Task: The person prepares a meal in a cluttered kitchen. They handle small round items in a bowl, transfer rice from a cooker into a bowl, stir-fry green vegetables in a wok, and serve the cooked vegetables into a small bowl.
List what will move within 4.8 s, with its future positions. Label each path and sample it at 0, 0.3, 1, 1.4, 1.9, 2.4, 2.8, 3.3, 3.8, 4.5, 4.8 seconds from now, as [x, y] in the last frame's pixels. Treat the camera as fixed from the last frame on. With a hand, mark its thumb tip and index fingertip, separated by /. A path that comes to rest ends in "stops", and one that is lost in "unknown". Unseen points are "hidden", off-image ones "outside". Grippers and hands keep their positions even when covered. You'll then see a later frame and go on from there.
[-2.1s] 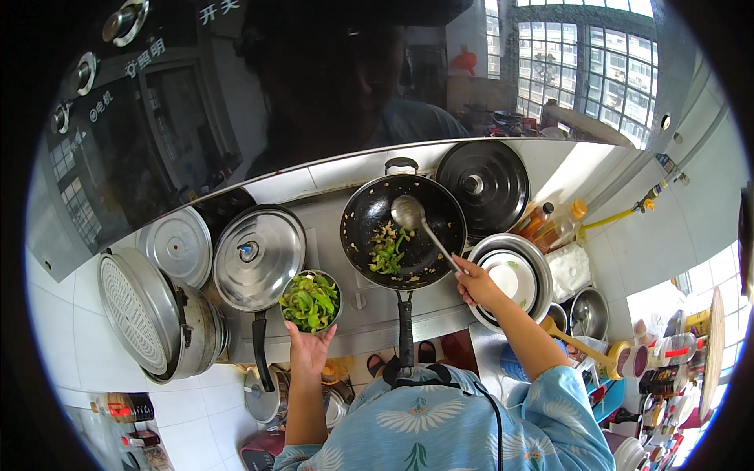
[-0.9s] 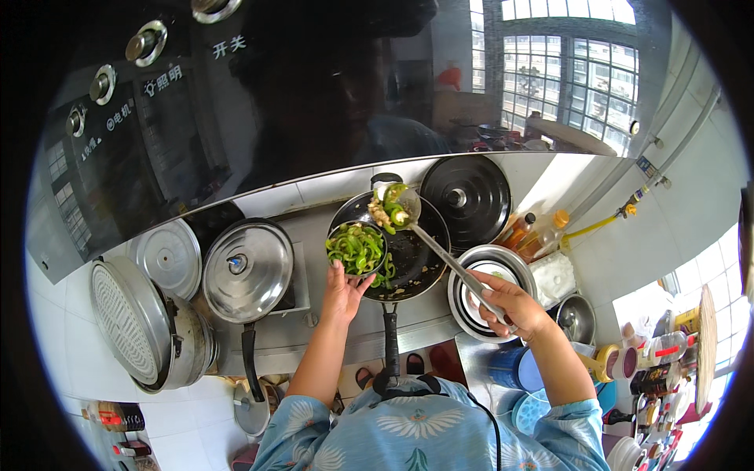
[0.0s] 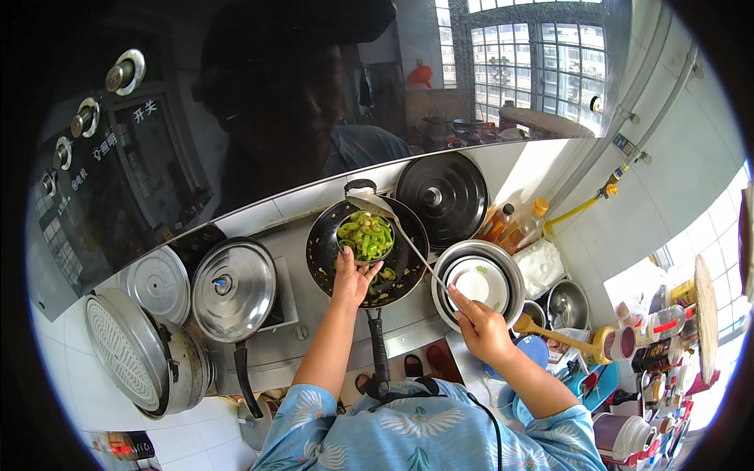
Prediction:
small steel bowl of green peppers: [365, 237] [363, 238] [298, 274] [277, 302] [279, 301] [283, 291] [328, 254] [371, 230] [366, 230] [351, 231] [351, 234]
long-handled metal ladle: [415, 248] [413, 242] [429, 253] [397, 265] [404, 280] [381, 291] [414, 247] [401, 254] [402, 249] [423, 251] [404, 254]
left hand: [345, 247]/[352, 242] [343, 247]/[351, 241] [274, 292]/[291, 279] [257, 323]/[271, 308] [259, 322]/[276, 307] [262, 311]/[275, 296] [308, 267]/[317, 260] [356, 232]/[360, 231] [345, 239]/[355, 232] [331, 245]/[344, 237] [332, 246]/[344, 238]
right hand: [462, 318]/[452, 290] [457, 307]/[452, 281] [459, 288]/[451, 268] [434, 300]/[425, 279] [457, 292]/[439, 284] [423, 304]/[408, 298] [460, 278]/[443, 261] [443, 326]/[429, 301] [442, 321]/[435, 294] [448, 313]/[447, 287] [438, 329]/[436, 299]

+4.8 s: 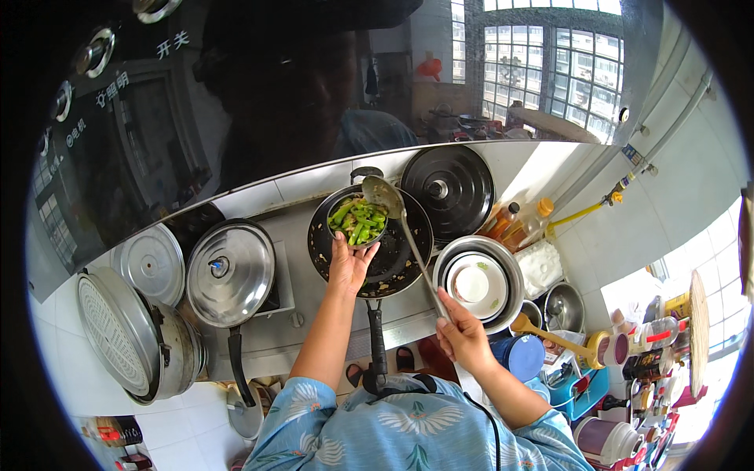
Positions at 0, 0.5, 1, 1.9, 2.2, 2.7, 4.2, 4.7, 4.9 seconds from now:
small steel bowl of green peppers: [357, 221] [355, 219] [340, 226] [290, 282] [288, 314] [286, 313] [287, 315] [295, 314] [298, 315]
long-handled metal ladle: [412, 245] [401, 244] [409, 254] [400, 236] [376, 274] [362, 255] [388, 278] [433, 258] [435, 253]
left hand: [337, 233]/[348, 225] [335, 230]/[345, 223] [327, 233]/[342, 225] [263, 298]/[288, 283] [261, 333]/[285, 316] [260, 336]/[283, 316] [262, 336]/[284, 318] [269, 335]/[290, 317] [271, 335]/[293, 318]
right hand: [442, 324]/[442, 293] [435, 320]/[432, 292] [471, 321]/[457, 293] [406, 278]/[409, 258] [417, 311]/[408, 290] [389, 299]/[383, 277] [437, 310]/[421, 294] [476, 287]/[465, 269] [477, 285]/[467, 265]

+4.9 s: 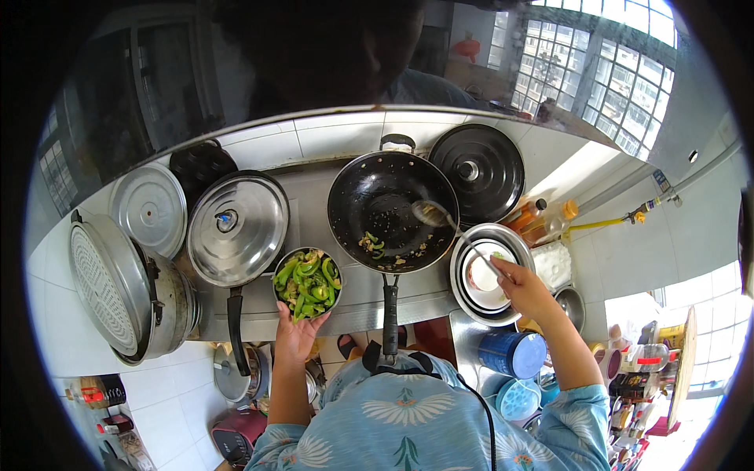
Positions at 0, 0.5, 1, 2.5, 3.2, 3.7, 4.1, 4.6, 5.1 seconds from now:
small steel bowl of green peppers: [307, 283] [304, 278] [306, 278] [298, 279] [303, 278] [305, 279] [310, 280] [304, 281] [314, 261]
long-handled metal ladle: [462, 235] [450, 239] [459, 236] [407, 235] [412, 246] [446, 244] [427, 258] [405, 259] [406, 247]
left hand: [277, 301]/[300, 284] [273, 297]/[298, 280] [274, 297]/[299, 281] [267, 300]/[289, 281] [272, 300]/[294, 281] [275, 301]/[297, 281] [287, 299]/[305, 283] [283, 301]/[300, 285] [289, 279]/[306, 263]
right hand: [499, 275]/[492, 254] [485, 285]/[477, 264] [495, 281]/[486, 258] [442, 288]/[436, 262] [449, 292]/[439, 271] [482, 278]/[476, 262] [472, 284]/[461, 275] [452, 275]/[438, 275] [452, 275]/[433, 270]

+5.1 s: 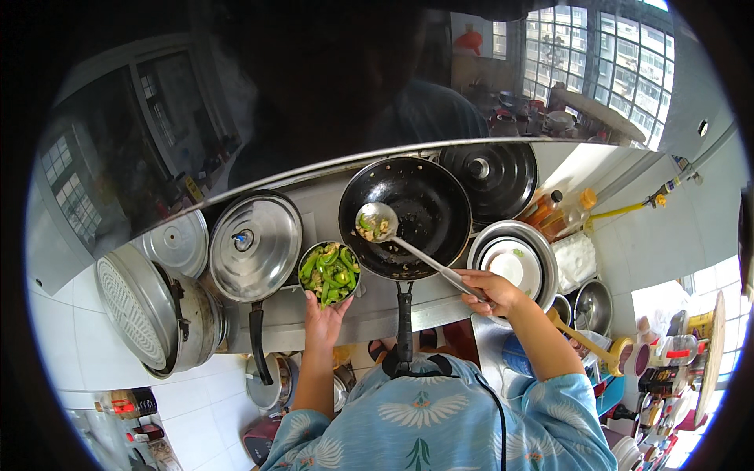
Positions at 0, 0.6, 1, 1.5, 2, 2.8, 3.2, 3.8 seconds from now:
small steel bowl of green peppers: [330, 272] [385, 213] [387, 207] [391, 206] [392, 209] [330, 252] [322, 275] [316, 280]
long-handled metal ladle: [418, 253] [439, 228] [444, 218] [450, 224] [457, 224] [442, 227] [426, 255] [428, 257]
left hand: [306, 291]/[323, 275] [361, 226]/[373, 219] [363, 220]/[378, 210] [367, 218]/[381, 209] [368, 219]/[383, 211] [303, 269]/[324, 254] [299, 296]/[318, 279] [293, 302]/[312, 284]
right hand: [466, 279]/[448, 274] [490, 299]/[486, 268] [493, 303]/[493, 271] [495, 309]/[495, 279] [504, 306]/[502, 277] [470, 268]/[468, 251] [476, 290]/[463, 273] [485, 289]/[465, 272]

